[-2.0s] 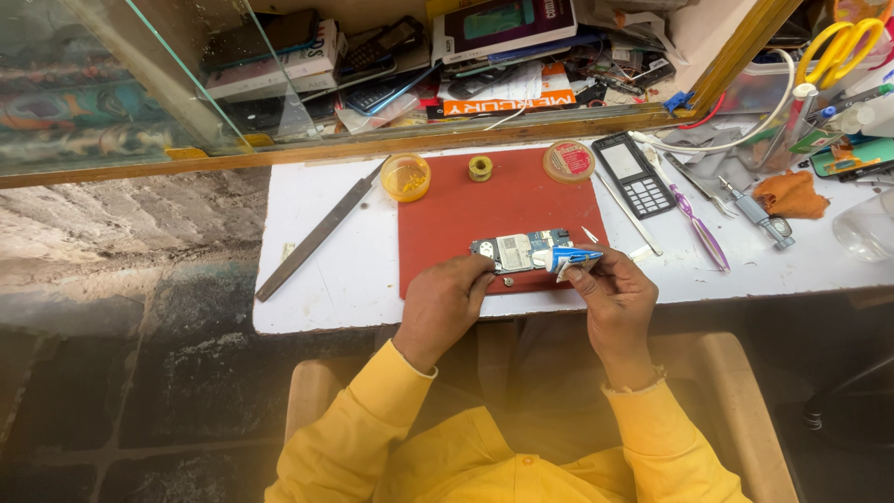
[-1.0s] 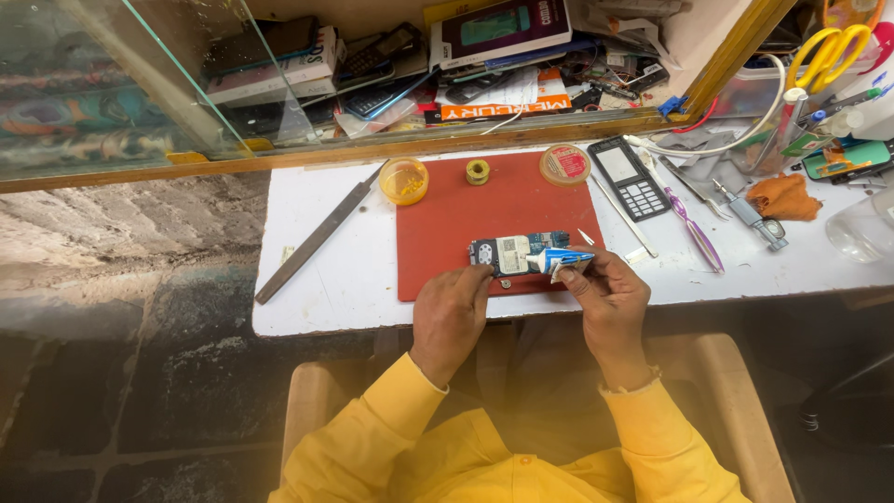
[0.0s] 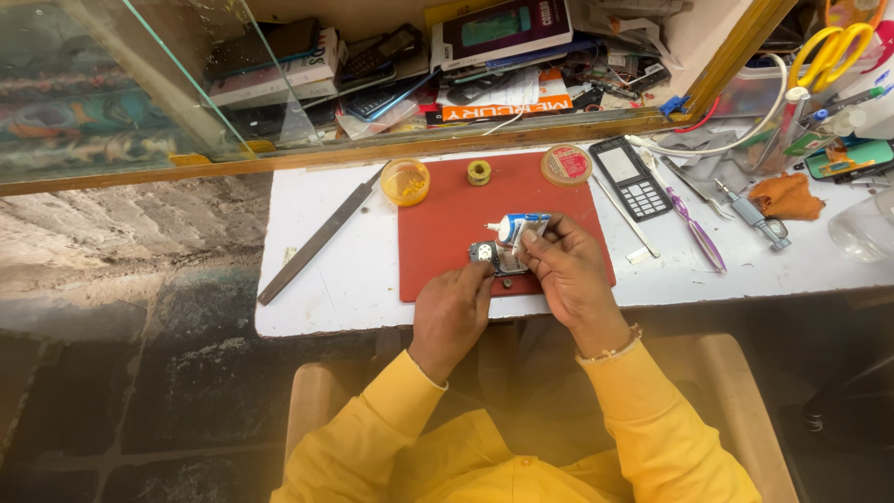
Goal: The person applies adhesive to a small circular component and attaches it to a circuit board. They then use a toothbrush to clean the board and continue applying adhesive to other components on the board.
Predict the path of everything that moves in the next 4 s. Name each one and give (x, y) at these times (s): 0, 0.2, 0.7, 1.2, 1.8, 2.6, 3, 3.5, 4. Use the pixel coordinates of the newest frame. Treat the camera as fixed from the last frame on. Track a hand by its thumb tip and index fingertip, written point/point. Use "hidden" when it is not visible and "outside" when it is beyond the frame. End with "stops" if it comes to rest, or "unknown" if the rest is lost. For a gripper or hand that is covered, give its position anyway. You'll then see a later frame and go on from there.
blue and white glue tube: (521, 228) (519, 229) (516, 256) (496, 264) (495, 264) (499, 263) (498, 264) (551, 272) (466, 289)
left hand: (490, 277)/(487, 272) (490, 282)/(491, 272) (494, 294)/(495, 277) (491, 296)/(495, 278) (493, 297)/(495, 279) (492, 297)/(496, 279) (492, 296)/(497, 279) (509, 309)/(499, 282) (448, 273)/(468, 274)
right hand: (532, 231)/(534, 223) (530, 235)/(532, 226) (531, 265)/(529, 241) (513, 271)/(504, 253) (512, 274)/(504, 251) (518, 272)/(509, 251) (514, 272)/(507, 252) (570, 283)/(576, 254) (487, 337)/(499, 307)

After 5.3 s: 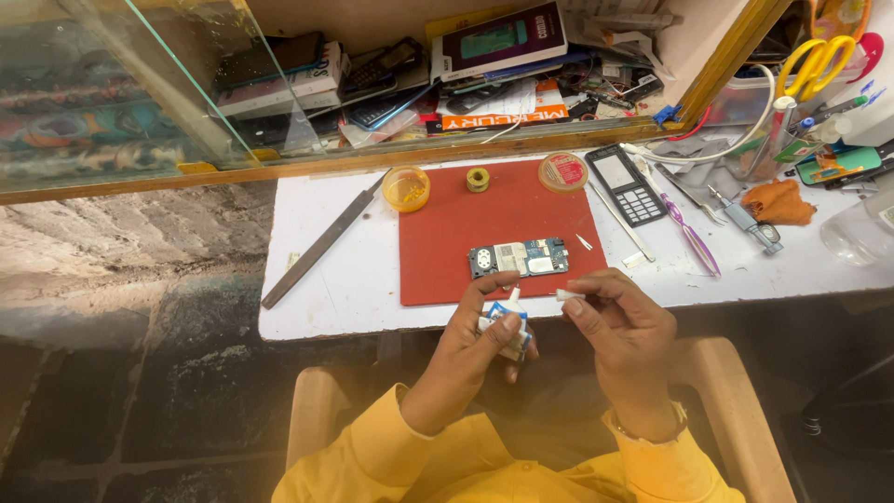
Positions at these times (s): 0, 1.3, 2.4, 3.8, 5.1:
blue and white glue tube: (504, 321) (514, 337) stops
small white glue cap: (568, 295) (555, 308) hidden hidden hidden
left hand: (511, 315)/(518, 280) (531, 344)/(542, 317) (532, 349)/(519, 319) (535, 354)/(520, 306) (533, 357)/(522, 310)
right hand: (572, 303)/(575, 285) (561, 312)/(555, 303) (542, 310)/(542, 306) (550, 319)/(548, 309) (547, 312)/(555, 308)

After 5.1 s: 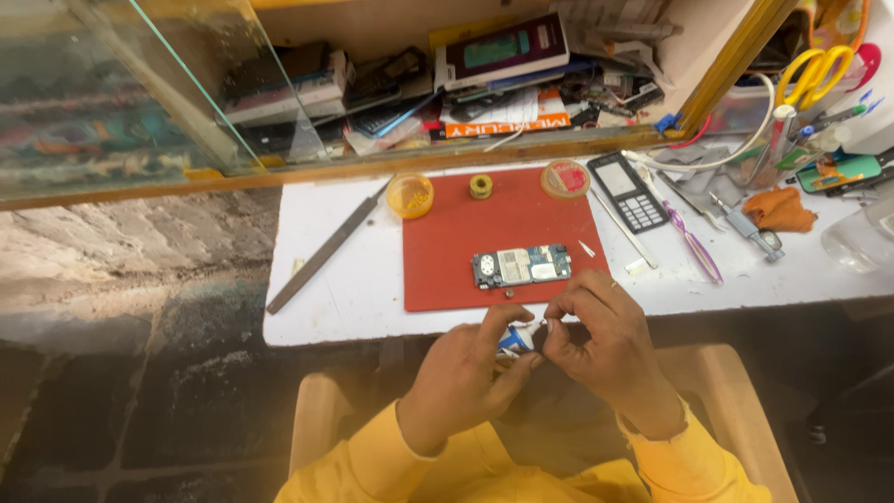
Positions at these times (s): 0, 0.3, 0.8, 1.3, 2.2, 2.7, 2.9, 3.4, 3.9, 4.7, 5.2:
blue and white glue tube: (515, 340) (514, 338) (510, 337) (512, 346) (512, 351) (514, 347) (514, 344) (503, 358) (477, 329) (488, 336) (490, 343)
small white glue cap: hidden hidden hidden hidden hidden hidden hidden (547, 352) (586, 316) hidden hidden
left hand: (535, 363)/(523, 316) (535, 363)/(523, 314) (536, 359)/(519, 310) (535, 371)/(524, 312) (523, 376)/(530, 330) (510, 360)/(523, 321) (513, 358)/(524, 318) (518, 382)/(524, 318) (503, 352)/(501, 295) (514, 361)/(508, 299) (513, 371)/(513, 311)
right hand: (548, 319)/(557, 314) (555, 312)/(564, 308) (557, 321)/(545, 305) (545, 335)/(548, 331) (545, 350)/(554, 352) (545, 338)/(543, 338) (545, 333)/(546, 334) (551, 351)/(549, 351) (594, 309)/(590, 309) (530, 320)/(529, 319) (533, 324)/(533, 326)

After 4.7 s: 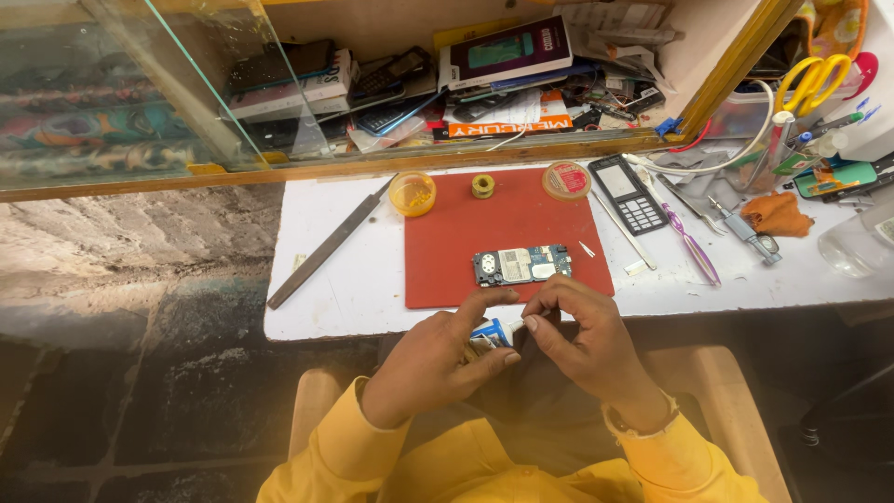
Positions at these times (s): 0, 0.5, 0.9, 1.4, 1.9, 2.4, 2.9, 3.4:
small white glue cap: hidden hidden hidden hidden (565, 309) (549, 319) stops
left hand: (516, 360)/(510, 298) (515, 370)/(515, 311) (519, 367)/(514, 307) (517, 363)/(512, 306) (508, 352)/(521, 310) (513, 356)/(528, 325) stops
right hand: (532, 320)/(531, 319) (535, 324)/(535, 326) (535, 317)/(537, 317) (555, 307)/(558, 308) (573, 318)/(565, 300) (562, 325)/(551, 307) (563, 325)/(552, 307) (556, 322)/(545, 317)

